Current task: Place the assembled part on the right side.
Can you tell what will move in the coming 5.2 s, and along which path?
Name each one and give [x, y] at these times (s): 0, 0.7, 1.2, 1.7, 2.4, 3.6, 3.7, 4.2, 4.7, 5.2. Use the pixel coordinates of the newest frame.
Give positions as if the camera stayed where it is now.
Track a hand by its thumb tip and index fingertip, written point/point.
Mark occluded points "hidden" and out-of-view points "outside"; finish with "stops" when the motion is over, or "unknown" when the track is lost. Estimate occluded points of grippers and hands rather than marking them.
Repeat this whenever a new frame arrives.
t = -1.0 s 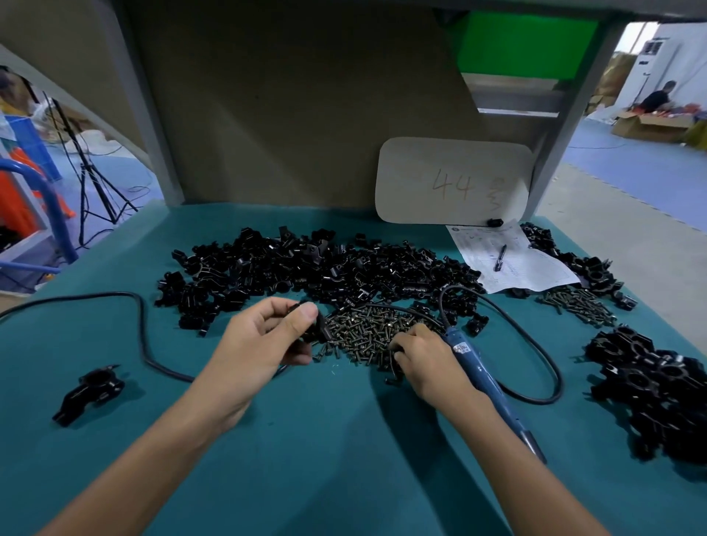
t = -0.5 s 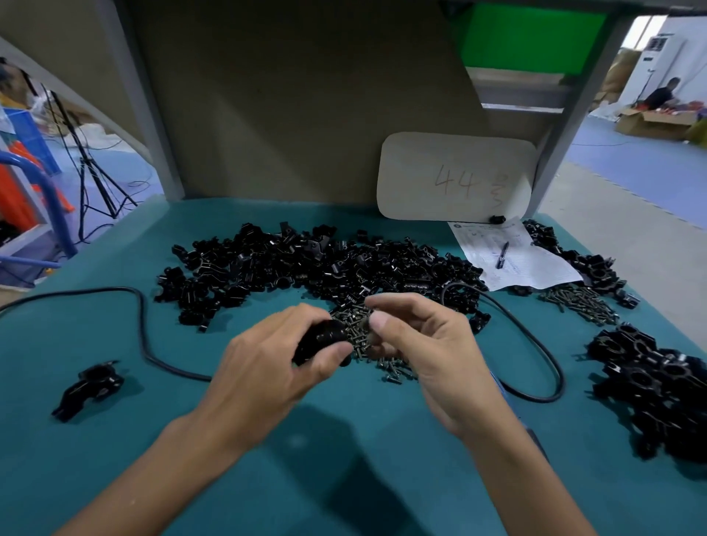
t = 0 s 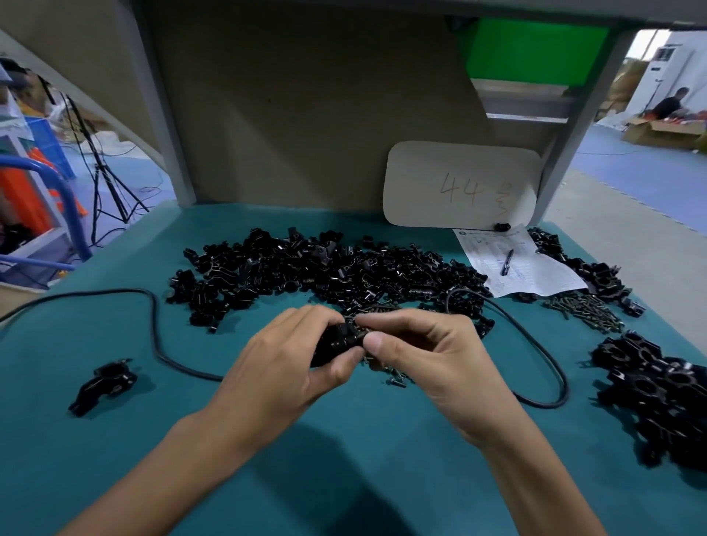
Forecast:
black plastic clamp: [337, 341] [336, 346] [358, 359] [360, 368] [369, 400] [374, 380] [373, 380] [371, 382] [364, 391] [340, 373]
blue electric screwdriver: [495, 394] [491, 396] [555, 323] [557, 290] [547, 294] [534, 317] [533, 319] [529, 317] [536, 309] [462, 392]
small metal screw: [359, 329] [345, 334] hidden hidden hidden hidden hidden hidden hidden hidden
left hand: [360, 347]/[341, 338] [358, 350]/[341, 339] [385, 370]/[357, 353] [379, 378]/[350, 365] [419, 417]/[378, 402] [394, 387]/[356, 369] [393, 387]/[354, 370] [395, 390]/[359, 372] [403, 405]/[365, 409] [375, 388]/[346, 374]
right hand: [371, 341]/[359, 322] [441, 364]/[464, 345] [536, 289]/[528, 286] [583, 221]/[569, 250] [574, 233]/[547, 252] unknown

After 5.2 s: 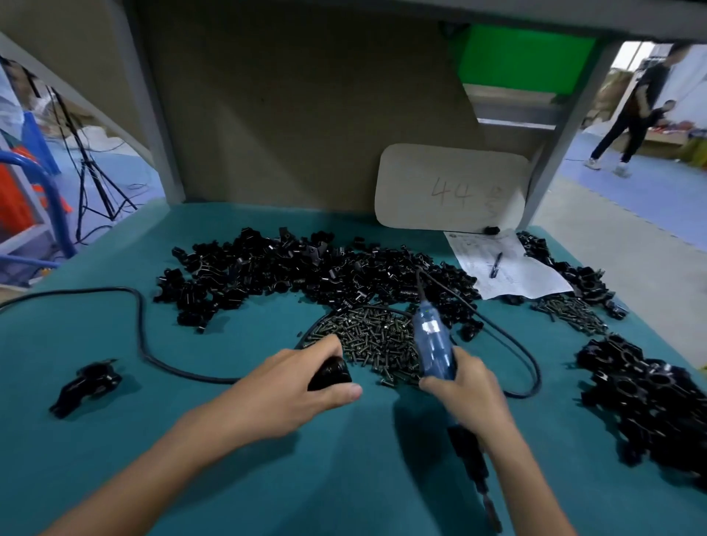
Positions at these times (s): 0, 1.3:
black plastic clamp: [329, 374] [678, 385]
blue electric screwdriver: [451, 392] [472, 395]
left hand: [364, 388]/[336, 375] [394, 365]/[386, 342]
right hand: [423, 382]/[435, 369] [650, 389]/[684, 393]

